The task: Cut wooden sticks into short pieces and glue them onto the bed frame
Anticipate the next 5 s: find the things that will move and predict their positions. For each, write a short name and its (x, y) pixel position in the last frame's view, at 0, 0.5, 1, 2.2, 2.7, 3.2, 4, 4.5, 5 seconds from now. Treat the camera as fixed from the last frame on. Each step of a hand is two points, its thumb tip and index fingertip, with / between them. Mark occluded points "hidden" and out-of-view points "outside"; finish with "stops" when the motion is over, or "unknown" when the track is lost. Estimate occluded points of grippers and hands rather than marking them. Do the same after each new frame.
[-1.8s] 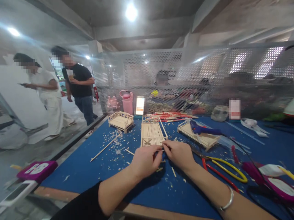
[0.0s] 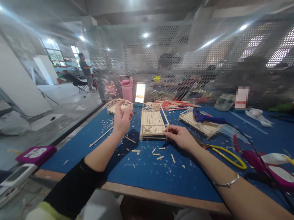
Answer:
blue hot glue gun: (207, 118) (207, 118) (207, 118) (197, 113) (200, 112) (197, 127) (187, 135) (186, 135) (201, 132)
left hand: (130, 107)/(127, 101) (150, 131)/(143, 114) (139, 125)/(137, 110) (167, 146)/(162, 151) (172, 153)/(169, 155) (177, 161)/(173, 163) stops
right hand: (163, 132)/(164, 134) (162, 133)/(164, 134) (162, 133)/(164, 134) (199, 113)/(196, 111) (198, 116)/(199, 112) (195, 134)/(197, 136) (187, 142)/(191, 150) (187, 142)/(196, 151) (201, 139)/(207, 146)

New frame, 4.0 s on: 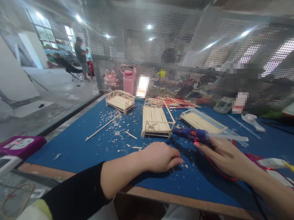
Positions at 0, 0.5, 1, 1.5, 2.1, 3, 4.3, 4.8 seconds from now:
blue hot glue gun: (194, 134) (195, 134) (210, 132) (202, 119) (211, 122) stops
left hand: (183, 162)/(176, 163) (182, 162)/(176, 163) (182, 162)/(176, 163) (179, 162)/(175, 163) (171, 139)/(171, 143) (151, 114)/(151, 108) (165, 127)/(168, 125) (165, 127)/(170, 123)
right hand: (194, 142)/(196, 150) (195, 142)/(204, 151) (211, 140)/(214, 147) (204, 121)/(202, 121) (173, 138)/(169, 140) (172, 130)/(169, 132) (172, 132)/(168, 130) (172, 132)/(170, 129)

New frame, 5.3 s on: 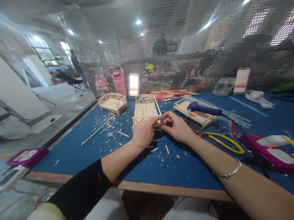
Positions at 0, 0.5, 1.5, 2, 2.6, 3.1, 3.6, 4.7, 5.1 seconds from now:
left hand: (155, 122)/(159, 118) (154, 123)/(157, 119) (154, 121)/(158, 119) (155, 121)/(159, 120) (155, 122)/(159, 120) (154, 124)/(158, 118) (151, 126)/(156, 119) (152, 127)/(157, 121) (127, 103)/(130, 95)
right hand: (162, 127)/(162, 120) (164, 128)/(162, 121) (160, 128)/(161, 125) (160, 127)/(161, 125) (161, 127)/(163, 126) (161, 127)/(160, 124) (161, 127)/(161, 124) (162, 128)/(161, 125) (165, 121)/(168, 122)

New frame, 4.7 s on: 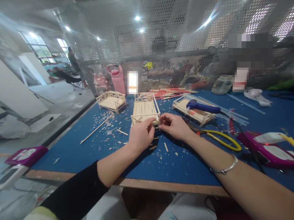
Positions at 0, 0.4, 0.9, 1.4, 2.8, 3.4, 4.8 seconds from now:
short wooden stick piece: hidden (154, 138) (154, 138) (154, 139) (153, 127) (151, 120) (158, 120)
left hand: (150, 125)/(156, 119) (126, 101)/(129, 93) (123, 104)/(123, 99) (127, 107)/(128, 101) (152, 128)/(155, 136) (140, 126)/(148, 97) (148, 120)/(156, 99)
right hand: (160, 126)/(160, 123) (164, 119)/(167, 120) (165, 133)/(168, 137) (155, 140)/(154, 142) (154, 128)/(153, 130) (154, 121)/(150, 121) (159, 122)/(161, 117)

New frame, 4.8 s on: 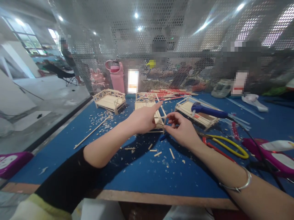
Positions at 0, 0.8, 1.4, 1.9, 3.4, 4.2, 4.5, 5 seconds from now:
blue hot glue gun: (208, 111) (208, 111) (208, 111) (208, 111) (213, 95) (191, 128) (186, 127) hidden
short wooden stick piece: (164, 124) (161, 124) (161, 124) hidden (152, 139) stops
left hand: (152, 123)/(161, 101) (153, 123)/(162, 100) (153, 122)/(161, 100) (151, 123)/(161, 101) (158, 121)/(160, 123) (135, 115)/(138, 107) (137, 113)/(141, 110) (138, 114)/(141, 110)
right hand: (165, 125)/(166, 120) (163, 128)/(162, 125) (163, 128)/(162, 125) (178, 123)/(174, 119) (207, 100)/(211, 101) (183, 137)/(189, 146) (181, 135)/(188, 143) unknown

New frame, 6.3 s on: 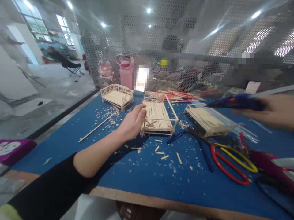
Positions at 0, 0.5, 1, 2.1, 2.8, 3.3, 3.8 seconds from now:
blue hot glue gun: (241, 103) (219, 117) stops
short wooden stick piece: (157, 149) (157, 149) (158, 146) (165, 128) (166, 128) (170, 126) (167, 126)
left hand: (146, 109)/(146, 107) (152, 120)/(149, 128) (148, 117)/(148, 105) (154, 133)/(154, 106) (151, 132)/(154, 103) (157, 117)/(163, 94) (148, 113)/(149, 94)
right hand: (228, 115)/(227, 111) (208, 118)/(200, 118) (159, 147)/(160, 152) (176, 128)/(169, 131) (184, 122)/(182, 121) (174, 131)/(169, 124) (167, 127)/(166, 127)

